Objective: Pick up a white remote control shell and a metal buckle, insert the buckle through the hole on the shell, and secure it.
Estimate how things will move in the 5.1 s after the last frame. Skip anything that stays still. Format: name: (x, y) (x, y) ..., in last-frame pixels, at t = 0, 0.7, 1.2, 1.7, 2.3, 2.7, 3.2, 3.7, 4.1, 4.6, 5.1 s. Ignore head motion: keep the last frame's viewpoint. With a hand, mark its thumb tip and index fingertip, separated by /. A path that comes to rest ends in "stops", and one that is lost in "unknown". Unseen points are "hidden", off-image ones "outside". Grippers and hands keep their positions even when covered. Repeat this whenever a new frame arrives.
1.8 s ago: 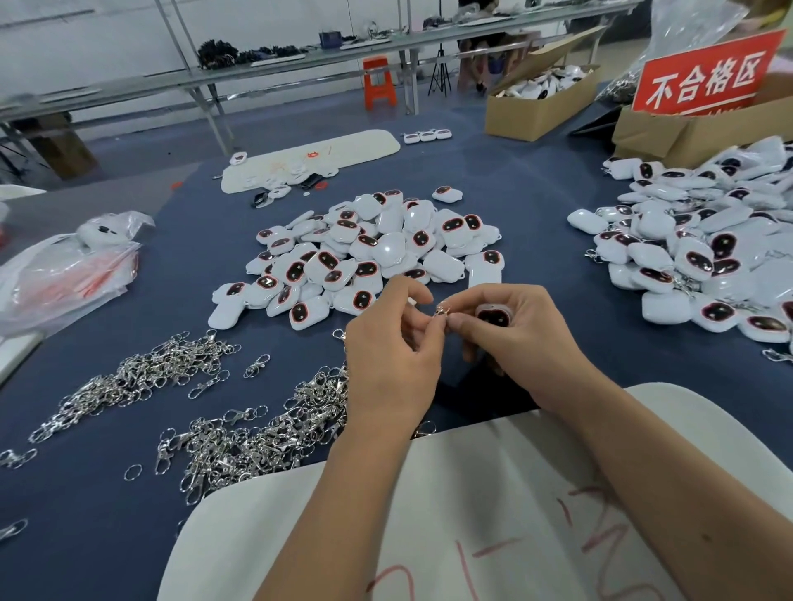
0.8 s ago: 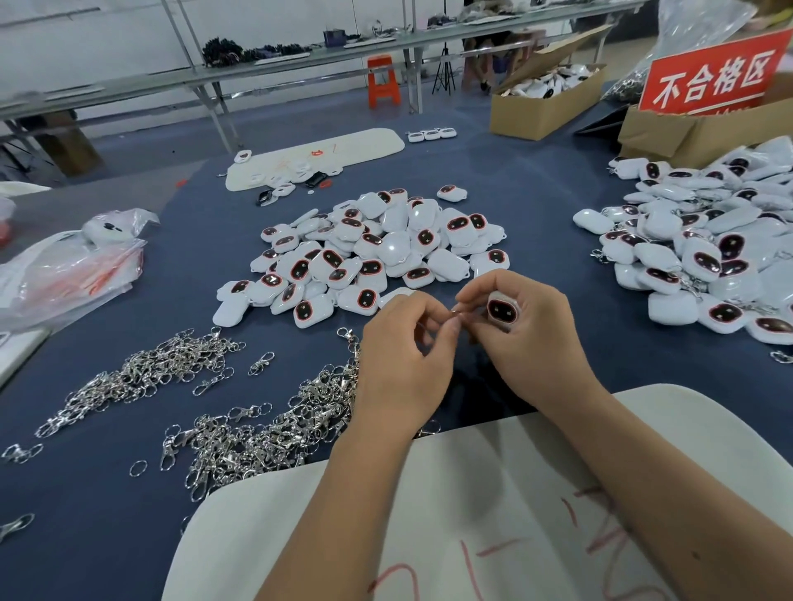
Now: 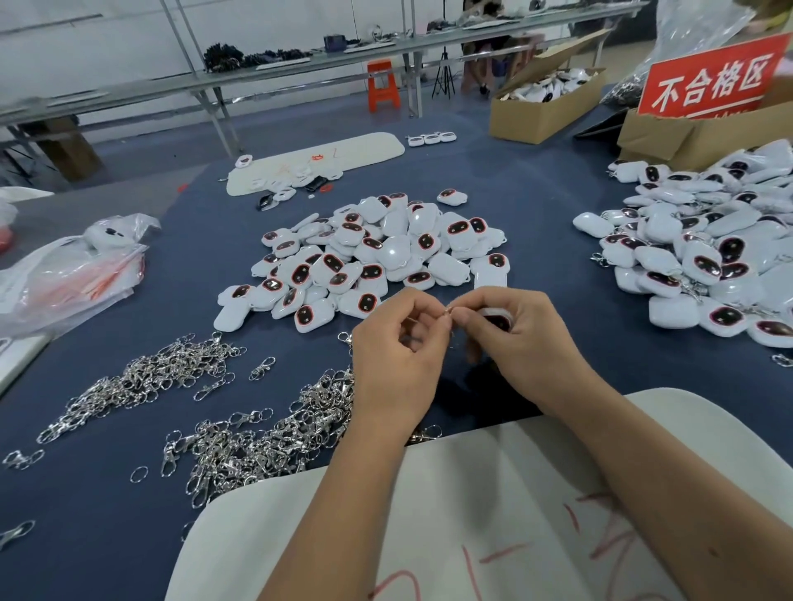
white remote control shell: (496, 321) (499, 318) (499, 318) (502, 318) (500, 323) (504, 317) (501, 318) (504, 288) (497, 307) stops
metal swivel buckle: (444, 315) (454, 322) (459, 327) (465, 329) (463, 322) (457, 325) (458, 323) (464, 337) (473, 341) (477, 343) hidden
left hand: (446, 320)/(447, 322) (440, 319)/(450, 324) (444, 313)/(447, 319) (450, 318)/(456, 321) (450, 309)/(454, 317) (443, 311)/(451, 320) (446, 301)/(453, 312) (453, 335)/(458, 341) (458, 341)/(463, 345) (458, 348)/(467, 347) (460, 326)/(464, 332)
right hand: (456, 310)/(448, 321) (460, 312)/(455, 321) (458, 311)/(449, 319) (468, 316)/(458, 321) (460, 308)/(456, 324) (465, 309)/(458, 317) (463, 298)/(455, 312) (488, 291)/(492, 262) (476, 292)/(475, 303) (479, 298)/(471, 306) (485, 293)/(485, 308)

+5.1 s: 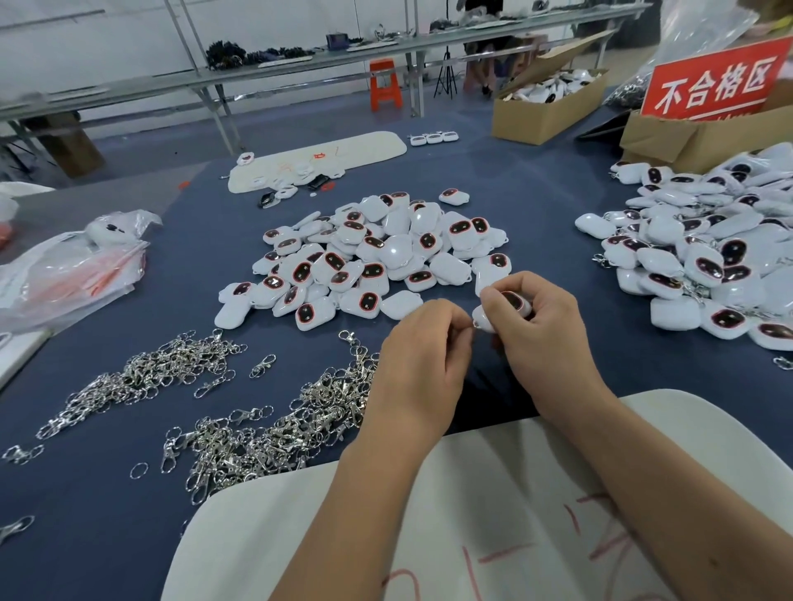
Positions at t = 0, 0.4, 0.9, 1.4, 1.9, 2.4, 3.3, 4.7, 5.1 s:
white remote control shell: (502, 310) (502, 308) (501, 308) (492, 303) (478, 294) (475, 298) (475, 293) (467, 304) (473, 294)
metal swivel buckle: hidden hidden hidden (456, 335) (440, 304) (417, 326) (440, 304) (438, 325) (441, 300)
left hand: (461, 325)/(465, 332) (463, 317)/(465, 324) (461, 322)/(463, 325) (446, 324)/(449, 339) (431, 307)/(432, 303) (430, 321)/(439, 320) (435, 310)/(436, 303) (426, 328)/(440, 328) (444, 312)/(441, 301)
right hand: (487, 293)/(487, 308) (487, 291)/(483, 305) (484, 287)/(488, 306) (459, 293)/(476, 299) (463, 303)/(462, 280) (454, 310)/(462, 294) (460, 307)/(462, 281) (450, 314)/(454, 295) (464, 304)/(460, 278)

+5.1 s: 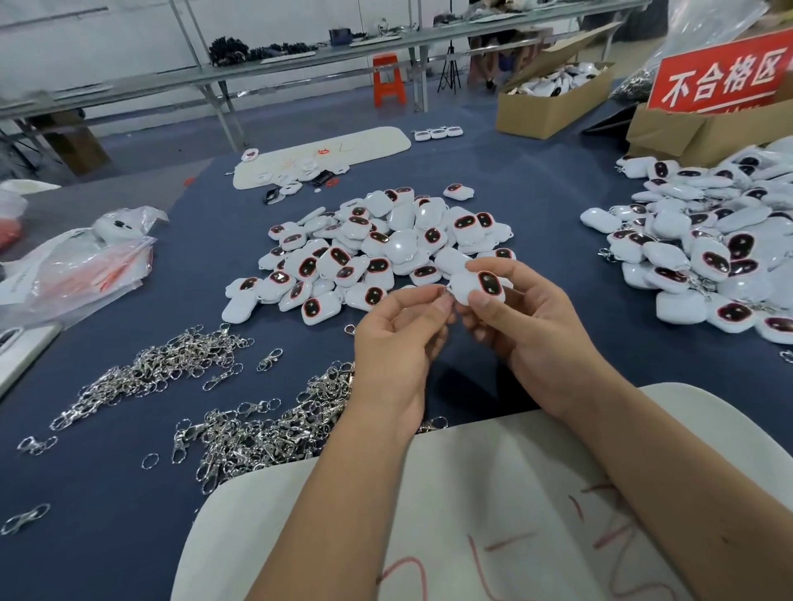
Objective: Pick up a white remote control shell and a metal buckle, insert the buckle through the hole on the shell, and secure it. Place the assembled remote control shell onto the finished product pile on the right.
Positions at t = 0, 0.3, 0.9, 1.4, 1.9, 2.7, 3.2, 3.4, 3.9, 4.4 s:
metal swivel buckle: (446, 294) (438, 297) (436, 311) hidden hidden hidden hidden hidden hidden hidden
white remote control shell: (405, 296) (405, 296) (405, 296) (405, 296) (427, 306) (465, 322) (483, 317) (492, 325) (488, 332) (512, 325)
metal swivel buckle: (432, 425) (432, 425) (432, 425) (432, 425) (432, 425) (432, 425) (432, 425) (430, 414) (442, 317) (483, 308)
left hand: (449, 306)/(446, 295) (435, 304)/(434, 297) (445, 306)/(448, 299) (582, 229)/(599, 249) (446, 314)/(421, 294) (454, 357)/(438, 335) (452, 430)/(447, 407) (449, 408)/(441, 406) (433, 299)/(433, 305) (472, 312)/(461, 313)
right hand: (469, 297)/(465, 272) (465, 301)/(460, 280) (479, 287)/(483, 271) (611, 248)/(716, 220) (486, 318)/(467, 299) (438, 330)/(469, 334) (457, 319)/(465, 326) (456, 316)/(470, 337) (438, 342)/(456, 327) (490, 285)/(485, 301)

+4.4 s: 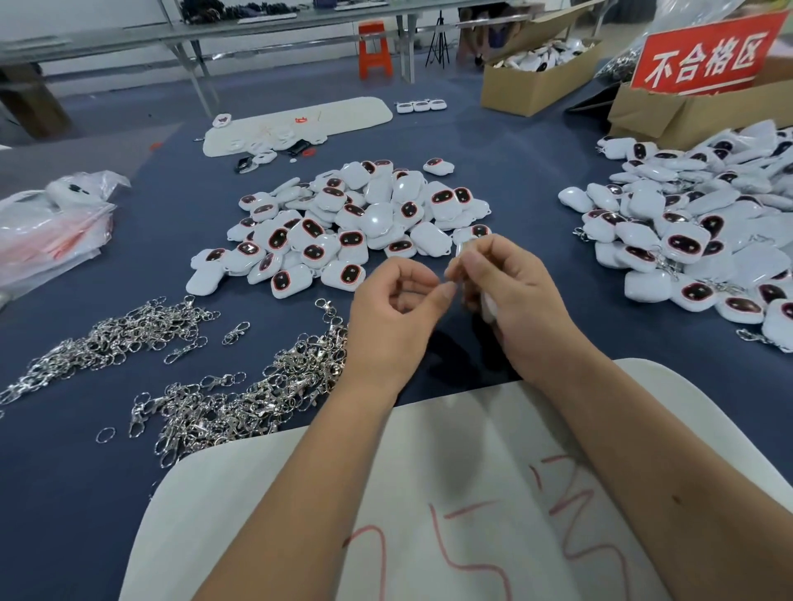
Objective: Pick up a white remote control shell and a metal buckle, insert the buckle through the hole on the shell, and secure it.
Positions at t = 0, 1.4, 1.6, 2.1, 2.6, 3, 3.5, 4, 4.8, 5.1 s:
white remote control shell: (484, 301) (475, 292) (481, 287) (478, 291) (475, 294) (472, 294) (473, 294) (483, 285) (480, 289) (477, 291)
metal swivel buckle: (454, 283) (419, 275) (432, 279) (439, 283) (439, 284) (436, 283) (430, 279) (434, 280) (439, 292) (434, 289)
left hand: (444, 287)/(434, 288) (416, 274)/(418, 274) (416, 277)/(425, 274) (429, 286)/(437, 285) (431, 286)/(437, 291) (431, 288)/(437, 292) (425, 280)/(432, 286) (423, 276)/(428, 279) (431, 287)/(434, 290) (423, 289)/(428, 294)
right hand: (463, 260)/(457, 276) (436, 275)/(421, 266) (440, 273)/(432, 281) (447, 273)/(438, 281) (451, 275)/(444, 283) (451, 273)/(446, 283) (440, 272)/(425, 273) (442, 274)/(429, 273) (448, 281)/(432, 278) (448, 281)/(433, 276)

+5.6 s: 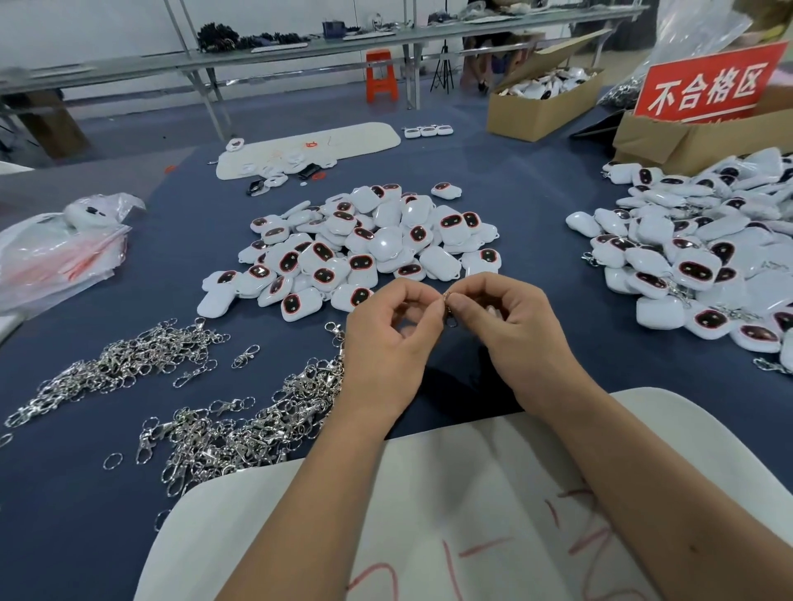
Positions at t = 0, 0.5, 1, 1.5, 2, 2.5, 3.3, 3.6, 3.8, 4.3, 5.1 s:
white remote control shell: (494, 312) (498, 314) (504, 308) (491, 285) (488, 287) (484, 296) (487, 303) (486, 296) (486, 296) (479, 293) (476, 306)
metal swivel buckle: (449, 312) (450, 318) (450, 312) (446, 316) (458, 335) (463, 337) (461, 325) (462, 320) (461, 323) (456, 340) (452, 323)
left hand: (436, 304)/(443, 308) (435, 313)/(445, 320) (439, 304)/(447, 307) (433, 309)/(440, 316) (447, 321)/(452, 326) (448, 325)/(456, 330) (441, 313)/(449, 320) (448, 315)/(456, 309) (446, 312)/(455, 309) (437, 318)/(444, 328) (433, 301)/(443, 304)
right hand: (449, 298)/(444, 305) (455, 307)/(447, 311) (456, 299)/(449, 301) (468, 299)/(481, 270) (476, 277)/(494, 269) (469, 290)/(491, 288) (476, 286)/(506, 297) (481, 278)/(503, 289) (479, 278)/(501, 290) (463, 280)/(494, 279) (443, 300)/(436, 306)

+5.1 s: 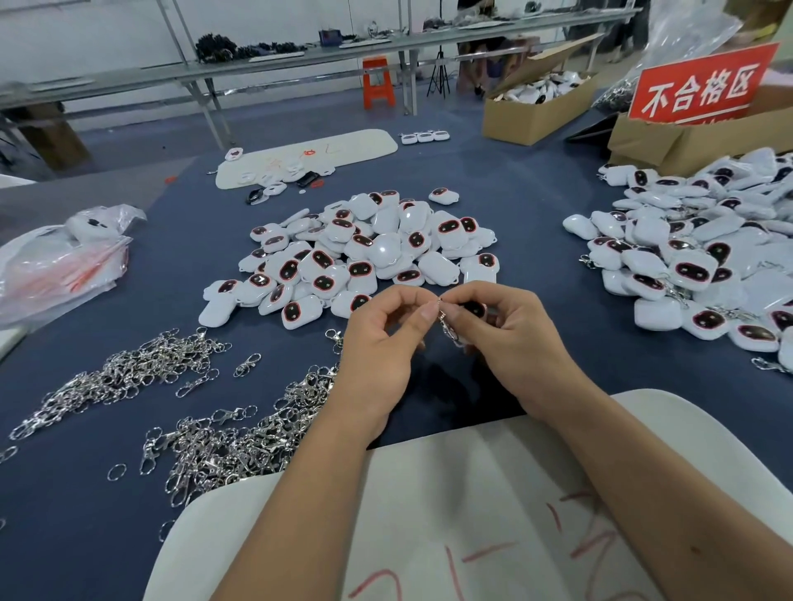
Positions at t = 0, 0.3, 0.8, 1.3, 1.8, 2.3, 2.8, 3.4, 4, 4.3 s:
metal swivel buckle: (451, 328) (458, 324) (442, 336) (450, 325) (439, 307) (439, 324) (447, 331) (442, 328) (466, 345) (461, 345)
left hand: (432, 307)/(442, 309) (437, 307)/(448, 310) (425, 320)/(434, 327) (433, 311)/(438, 316) (427, 303)/(438, 309) (428, 315)/(439, 329) (435, 312)/(447, 324) (425, 311)/(433, 317) (443, 329)/(457, 335) (437, 328)/(448, 334)
right hand: (442, 306)/(435, 312) (449, 308)/(451, 323) (445, 324)/(441, 327) (454, 308)/(447, 315) (442, 314)/(444, 322) (451, 319)/(443, 317) (453, 320)/(453, 324) (450, 314)/(444, 319) (466, 292)/(468, 287) (476, 287)/(475, 293)

